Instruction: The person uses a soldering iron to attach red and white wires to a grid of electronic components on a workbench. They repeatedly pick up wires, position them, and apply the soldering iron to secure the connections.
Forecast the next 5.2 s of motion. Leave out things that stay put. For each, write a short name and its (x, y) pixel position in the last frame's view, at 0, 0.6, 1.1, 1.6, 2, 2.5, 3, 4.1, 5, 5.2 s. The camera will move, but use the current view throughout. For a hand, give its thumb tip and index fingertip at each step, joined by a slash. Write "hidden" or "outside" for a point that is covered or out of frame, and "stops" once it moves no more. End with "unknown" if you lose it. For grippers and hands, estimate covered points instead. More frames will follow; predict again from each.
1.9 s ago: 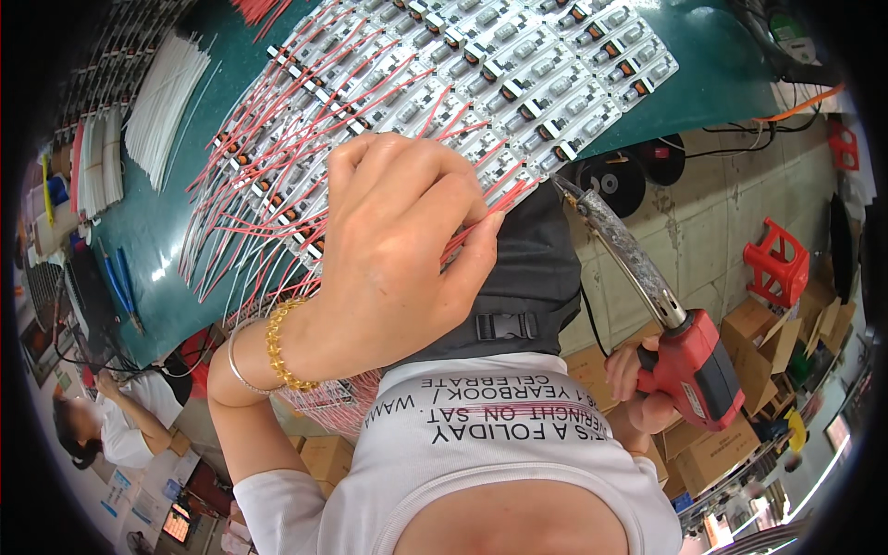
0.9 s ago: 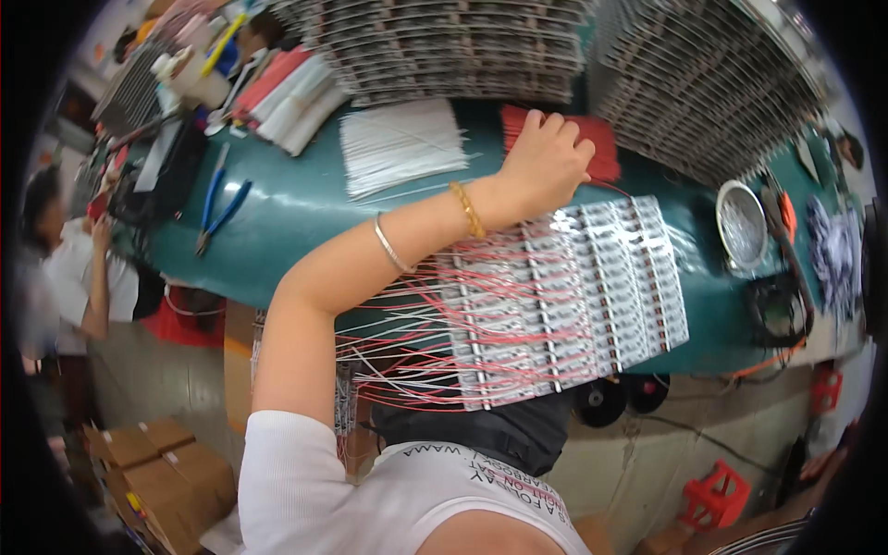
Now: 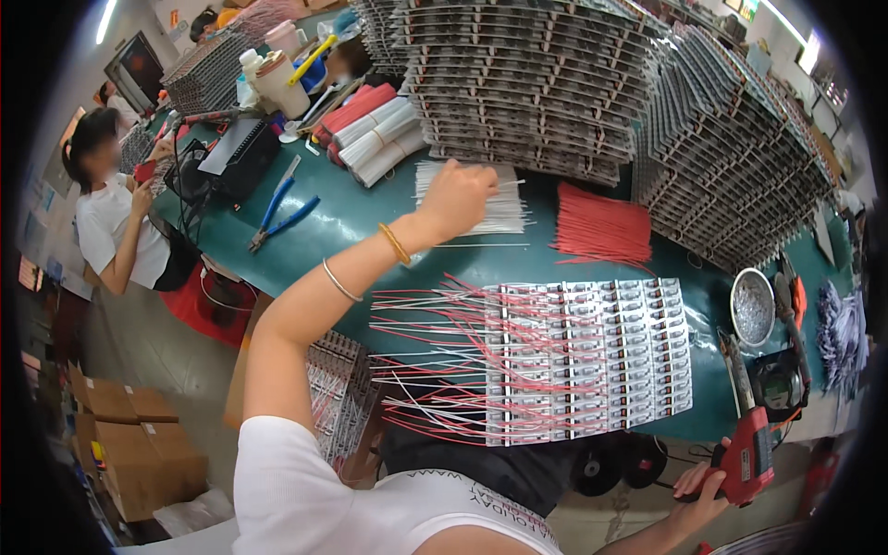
red soldering gun: (749, 433) (742, 444) (735, 453) (775, 384) (722, 395) (678, 372) (671, 380) (686, 388) (666, 408) (673, 402)
small bunch of white wires: hidden hidden (519, 219) (550, 254) (561, 285) (560, 291) (561, 292) (560, 289) (562, 297) (562, 297)
left hand: (492, 193)/(487, 197) (486, 216)/(482, 215) (517, 221)/(522, 217) (547, 257)/(542, 258) (577, 279)/(567, 277) (580, 289)/(570, 284) (578, 289)/(570, 285) (580, 289)/(575, 283) (579, 297)/(575, 291) (579, 297)/(577, 290)

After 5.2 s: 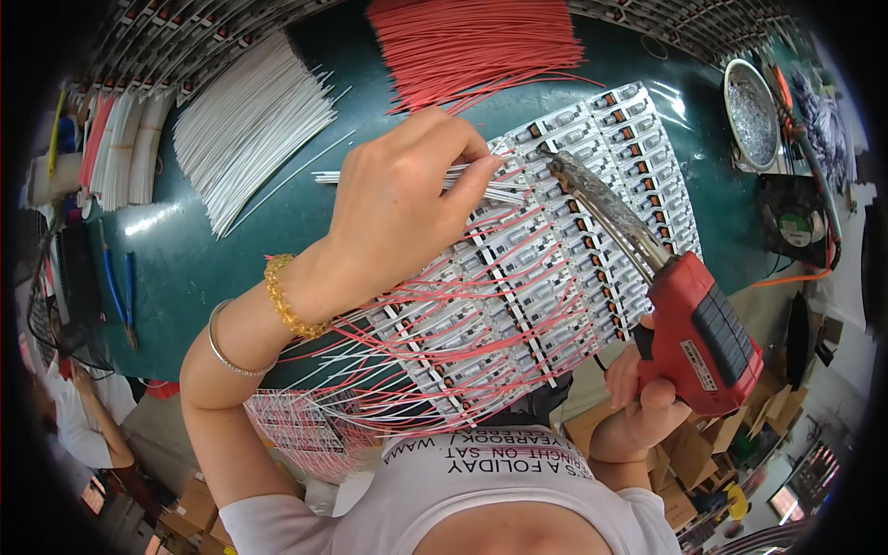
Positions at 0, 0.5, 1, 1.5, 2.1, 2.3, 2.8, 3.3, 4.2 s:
red soldering gun: (688, 302) (690, 314) (697, 318) (699, 335) (686, 327) (692, 330) (699, 343) (681, 343) (698, 360)
small bunch of white wires: (452, 180) (476, 206) (481, 204) (469, 203) (525, 229) (526, 229) (522, 239) (368, 220) (368, 228)
left hand: (482, 166)/(472, 158) (497, 189)/(488, 180) (497, 184)/(486, 181) (498, 185)/(488, 179) (510, 196)/(500, 196) (516, 197)/(502, 194) (508, 220)/(510, 214) (511, 214)/(508, 215) (518, 231)/(518, 225)
right hand: (666, 396)/(652, 309) (674, 398)/(646, 326) (675, 399)/(650, 325) (688, 417)/(652, 331) (661, 408)/(639, 336) (670, 407)/(643, 333) (683, 417)/(651, 337) (659, 416)/(644, 352) (678, 433)/(650, 352)

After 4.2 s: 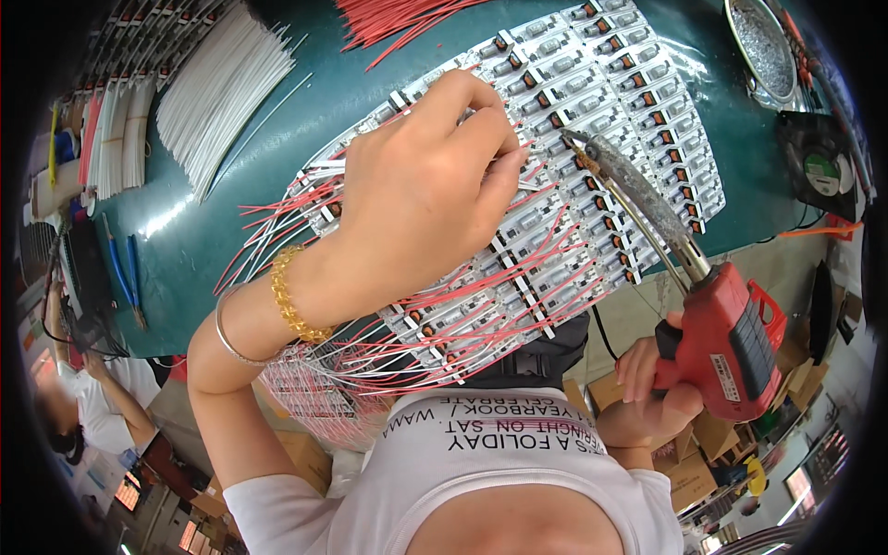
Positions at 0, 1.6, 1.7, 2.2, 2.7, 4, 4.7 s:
red soldering gun: (723, 312) (728, 345) (715, 340) (707, 343) (704, 335) (709, 357) (714, 360)
left hand: (499, 158)/(496, 149) (509, 173)/(503, 177) (513, 175)/(507, 180) (517, 173)/(507, 180) (512, 175)/(505, 180) (528, 196)/(516, 199) (538, 217)/(530, 223)
right hand: (700, 401)/(669, 302) (696, 428)/(672, 325) (688, 430)/(663, 321) (671, 417)/(657, 327) (676, 418)/(660, 319) (680, 441)/(669, 343) unknown

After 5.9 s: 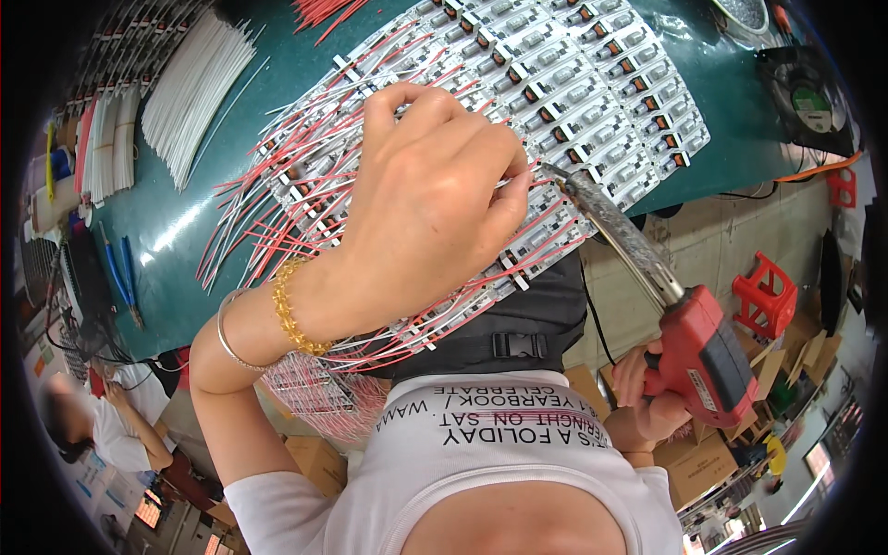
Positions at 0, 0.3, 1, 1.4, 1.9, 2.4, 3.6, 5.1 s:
red soldering gun: (695, 330) (710, 339) (706, 331) (727, 312) (698, 256) (707, 268) (699, 344) (691, 362)
small bunch of white wires: hidden hidden hidden hidden hidden (227, 53) (499, 225) (550, 218)
left hand: (509, 173)/(507, 177) (511, 173)/(509, 177) (514, 173)/(509, 176) (512, 178)/(511, 167) (251, 77)/(245, 79) (227, 49)/(220, 59) (512, 209)/(498, 219) (533, 218)/(529, 231)
right hand: (683, 421)/(662, 317) (682, 429)/(662, 330) (681, 417)/(669, 317) (693, 402)/(671, 291) (683, 326)/(667, 264) (692, 335)/(673, 271) (680, 430)/(662, 331) (676, 445)/(660, 358)

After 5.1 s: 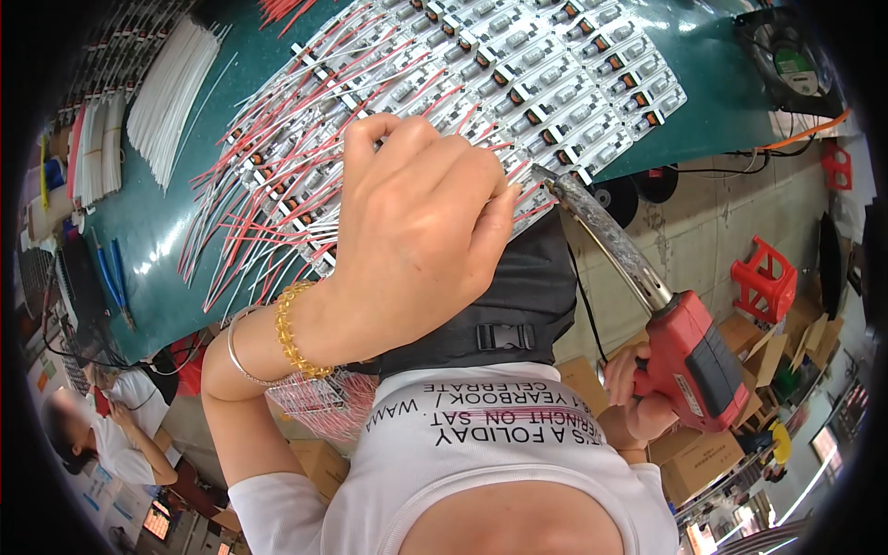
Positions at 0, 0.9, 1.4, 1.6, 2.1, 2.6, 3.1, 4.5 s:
red soldering gun: (684, 336) (702, 352) (699, 355) (714, 348) (782, 216) (690, 27) (692, 23) (705, 54)
small bunch of white wires: (508, 186) (526, 201) (525, 200) (524, 200) (301, 9) (285, 42) (284, 48) (292, 53)
left hand: (492, 188)/(485, 200) (513, 203)/(505, 212) (506, 210)/(491, 214) (506, 209)/(495, 214) outside outside outside outside
right hand: (674, 427)/(651, 334) (677, 435)/(659, 338) (677, 433)/(663, 330) (683, 427)/(668, 315) (776, 331)/(725, 191) (739, 89)/(667, 77) (731, 85)/(661, 75) (736, 124)/(669, 98)

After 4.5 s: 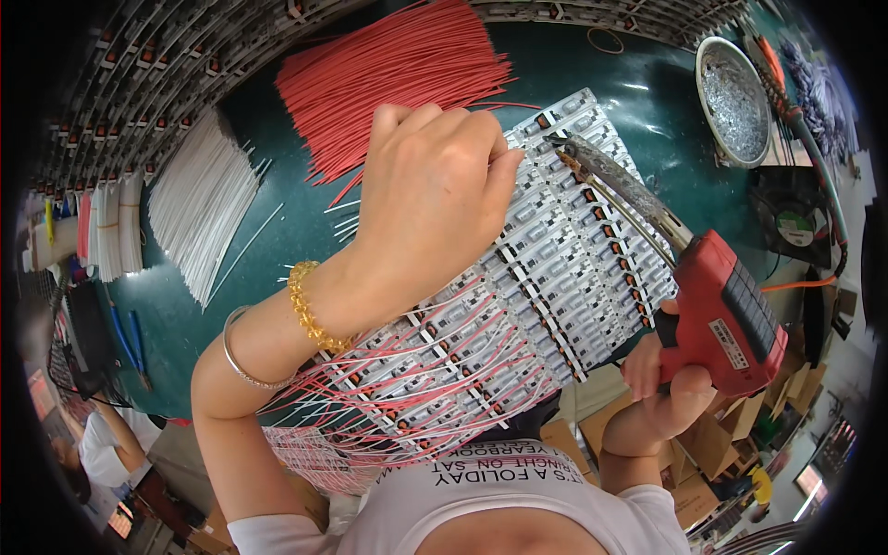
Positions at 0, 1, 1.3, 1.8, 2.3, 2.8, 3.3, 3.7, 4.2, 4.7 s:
red soldering gun: (713, 280) (706, 301) (715, 307) (695, 315) (702, 322) (718, 321) (722, 330) (720, 339) (694, 337) (707, 343)
small bunch of white wires: (350, 218) (364, 221) (357, 223) (367, 227) (366, 228) hidden hidden hidden hidden hidden
small bunch of white wires: hidden hidden hidden hidden hidden hidden (227, 196) (484, 236) (497, 244) (495, 241)
left hand: (514, 158)/(488, 166) (522, 172)/(509, 176) (519, 170)/(506, 171) (523, 191)/(517, 195) (527, 190)/(518, 193) (229, 203)/(222, 192) (240, 199)/(236, 198) (520, 233)/(500, 237) stops
right hand: (702, 379)/(671, 294) (690, 391)/(663, 317) (696, 396)/(666, 312) (684, 404)/(655, 328) (679, 408)/(660, 321) (698, 405)/(671, 316) (703, 409)/(675, 326) (701, 418)/(669, 332) (673, 417)/(647, 349) (686, 421)/(655, 336)

